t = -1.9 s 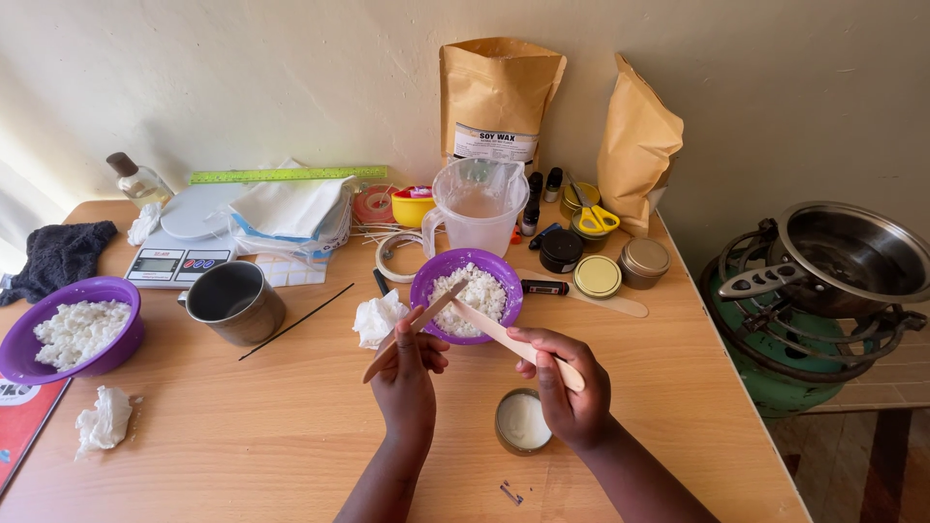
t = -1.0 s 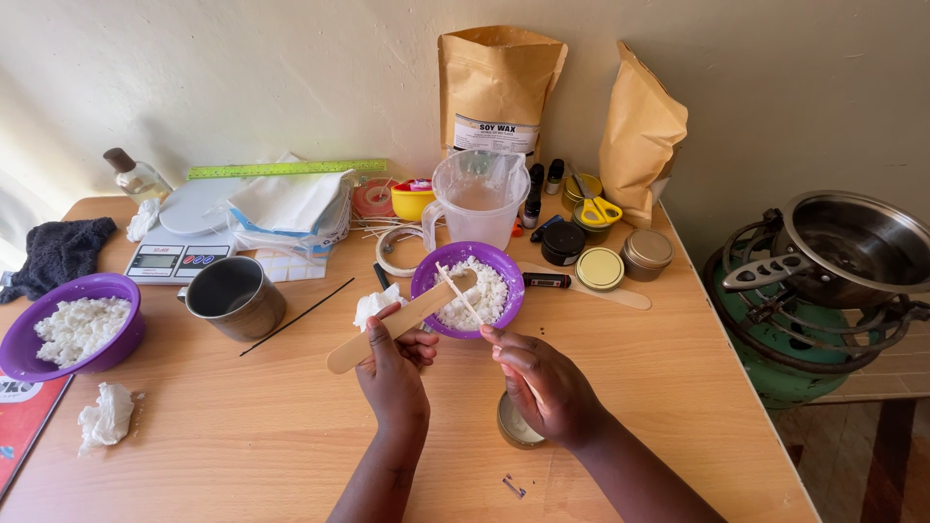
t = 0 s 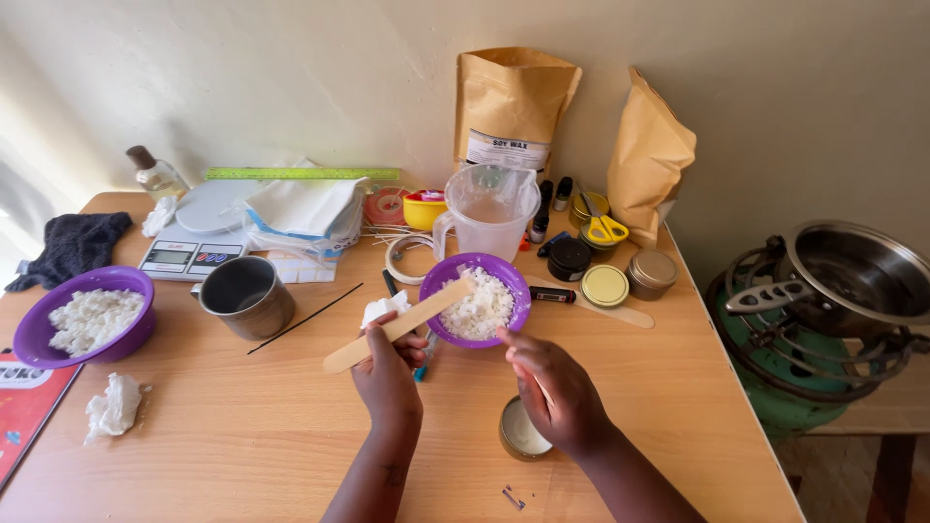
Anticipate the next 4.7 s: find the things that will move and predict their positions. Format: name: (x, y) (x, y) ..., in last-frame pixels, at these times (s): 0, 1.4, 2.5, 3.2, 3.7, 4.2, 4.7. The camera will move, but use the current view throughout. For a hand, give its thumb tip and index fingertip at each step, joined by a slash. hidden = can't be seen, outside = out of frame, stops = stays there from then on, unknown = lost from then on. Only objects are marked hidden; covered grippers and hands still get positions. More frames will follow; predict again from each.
wooden craft stick: (398, 325) (396, 326) (521, 322) stops
wooden craft stick: (503, 333) (527, 318) (615, 324) (568, 375) (585, 391) (573, 385) (584, 391)
left hand: (373, 327)/(397, 317) (367, 327)/(391, 316) (539, 469)/(508, 396) (527, 446)/(533, 390) (529, 444)/(546, 397) (523, 447)/(540, 402) (519, 446)/(541, 390)
right hand: (518, 369)/(508, 359) (556, 322)/(563, 311) (590, 331)/(606, 315) (573, 339)/(559, 363) (586, 362)/(578, 403) (577, 338)/(569, 384) (583, 352)/(574, 401)

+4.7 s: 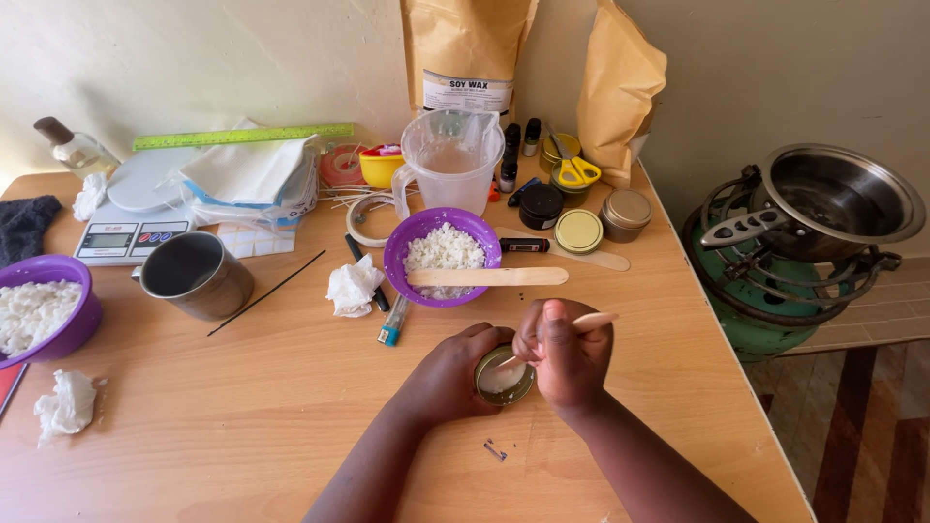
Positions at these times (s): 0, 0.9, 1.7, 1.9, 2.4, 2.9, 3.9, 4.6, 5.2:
wooden craft stick: (554, 341) (548, 335) (549, 339) (559, 341) (550, 339) (545, 336) (522, 341) (537, 359) (536, 337)
left hand: (496, 401)/(515, 344) (498, 397)/(519, 346) (494, 401)/(513, 349) (493, 403)/(519, 346) (494, 403)/(514, 352) (495, 402)/(510, 357) stops
right hand: (550, 302)/(545, 353) (542, 290)/(542, 337) (537, 300)/(540, 350) (549, 304)/(548, 353) (538, 299)/(538, 345) (535, 295)/(538, 338) (495, 317)/(515, 361) (514, 332)/(527, 376) (520, 295)/(527, 346)

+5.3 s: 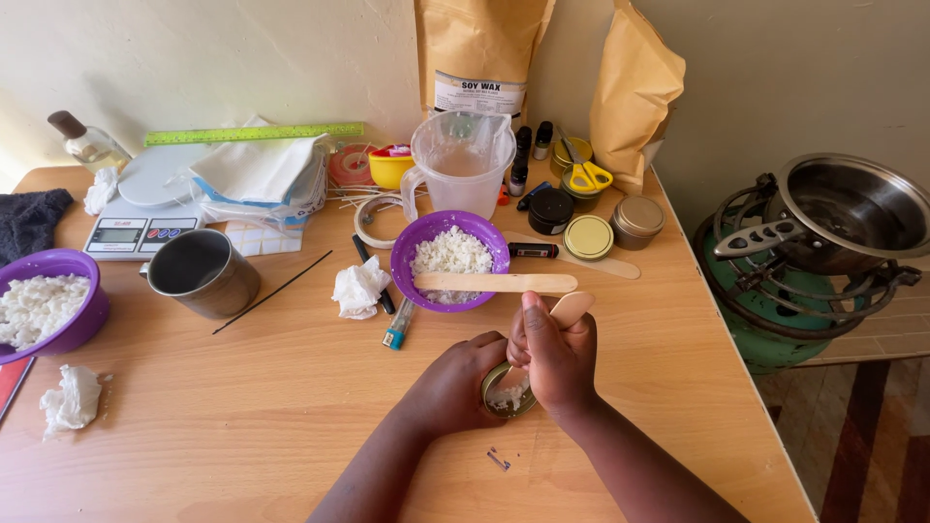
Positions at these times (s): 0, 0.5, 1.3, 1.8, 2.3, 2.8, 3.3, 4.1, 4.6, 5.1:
wooden craft stick: (543, 341) (528, 353) (534, 370) (545, 345) (554, 372) (543, 359) (560, 339) (554, 367) (559, 351) (559, 350)
left hand: (506, 410)/(515, 370) (500, 408)/(510, 382) (510, 403)/(520, 365) (509, 405)/(513, 366) (509, 398)/(518, 359) (510, 396)/(510, 370) (509, 403)/(522, 360) (497, 407)/(519, 352) (499, 404)/(524, 348) (500, 404)/(526, 348)
right hand: (528, 296)/(536, 345) (501, 334)/(516, 371) (507, 344)/(537, 384) (532, 295)/(537, 344) (534, 343)/(535, 383) (524, 327)/(537, 372) (557, 285)/(556, 334) (530, 333)/(529, 383) (541, 317)/(538, 368) (545, 312)/(539, 359)

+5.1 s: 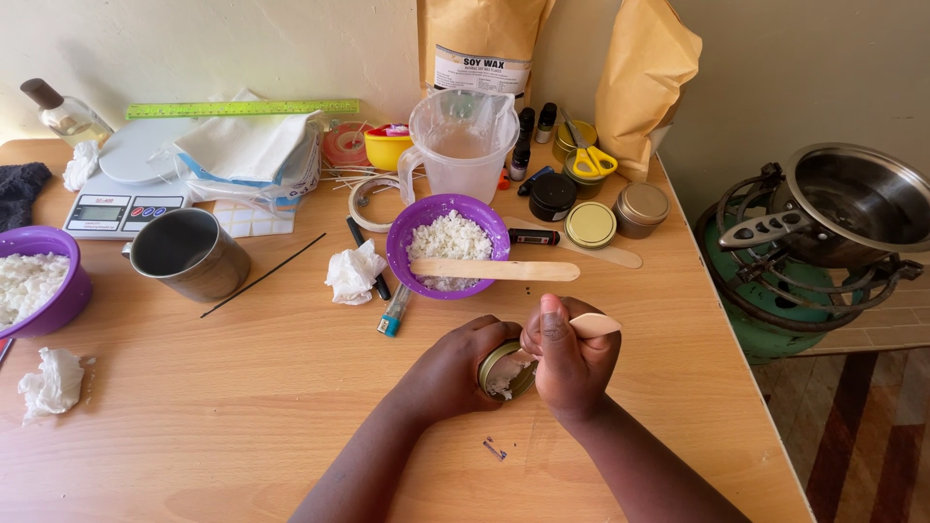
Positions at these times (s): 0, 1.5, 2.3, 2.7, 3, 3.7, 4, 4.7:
wooden craft stick: (564, 340) (573, 339) (567, 338) (580, 351) (574, 340) (575, 373) (566, 353) (569, 347)
right hand: (550, 301)/(542, 349) (562, 301)/(552, 349) (559, 292)/(556, 341) (576, 320)/(564, 366) (562, 301)/(559, 351) (563, 342)/(553, 382) (557, 321)/(553, 366) (555, 316)/(559, 363)

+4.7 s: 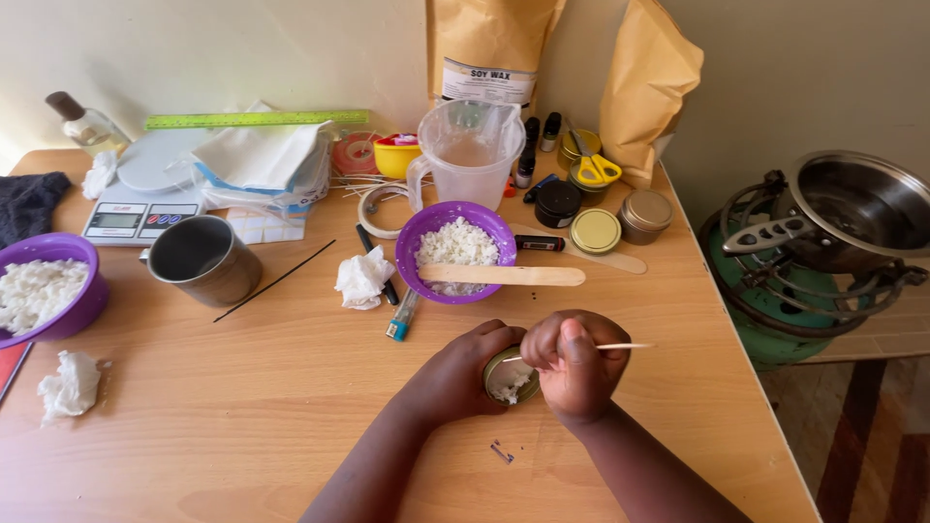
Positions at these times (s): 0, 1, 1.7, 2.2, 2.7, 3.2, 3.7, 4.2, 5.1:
wooden craft stick: (575, 350) (578, 342) (554, 352) (561, 354) (566, 337) (580, 360) (555, 349) (568, 330) (580, 377)
left hand: (499, 405)/(530, 345) (509, 398)/(525, 354) (513, 394)/(515, 363) (511, 395)/(518, 360) (516, 390)/(523, 358) (516, 391)/(526, 354) (517, 389)/(519, 361) (517, 394)/(530, 350) (521, 391)/(533, 344)
right hand: (561, 320)/(566, 366) (566, 312)/(562, 357) (531, 328)/(540, 370) (535, 331)/(545, 370) (555, 292)/(555, 339) (565, 327)/(554, 374) (532, 317)/(546, 364) (566, 280)/(562, 329) (558, 349)/(559, 382)

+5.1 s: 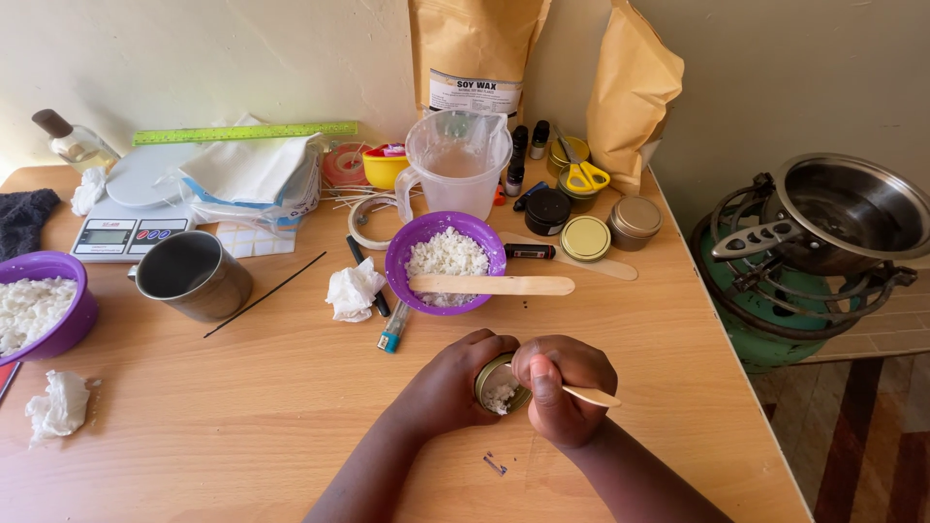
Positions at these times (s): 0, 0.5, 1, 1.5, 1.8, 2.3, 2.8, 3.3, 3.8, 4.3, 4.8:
wooden craft stick: (564, 388) (563, 348) (560, 343) (554, 401) (565, 355) (557, 341) (568, 390) (554, 345) (561, 386) (551, 322) (520, 276)
small open gold tin with wax: (503, 385) (503, 382) (501, 380) (498, 381) (503, 381) (502, 382) (503, 383) (503, 386) (501, 381) (454, 282) (450, 213)
left hand: (510, 400)/(521, 353) (502, 402)/(517, 360) (498, 401)/(515, 356) (502, 403)/(516, 354) (505, 400)/(516, 359) (505, 399)/(518, 361) (508, 402)/(521, 352) (500, 403)/(507, 369) (505, 405)/(517, 350) (457, 304)/(445, 231) (440, 229)/(457, 175)
right hand: (540, 360)/(544, 393) (550, 314)/(549, 360) (563, 298)/(563, 341) (529, 377)/(532, 401) (561, 324)/(555, 368) (556, 299)/(560, 339) (547, 364)/(544, 396) (549, 304)/(552, 346) (532, 363)/(549, 393) (496, 300)/(476, 296) (468, 257)/(471, 253)

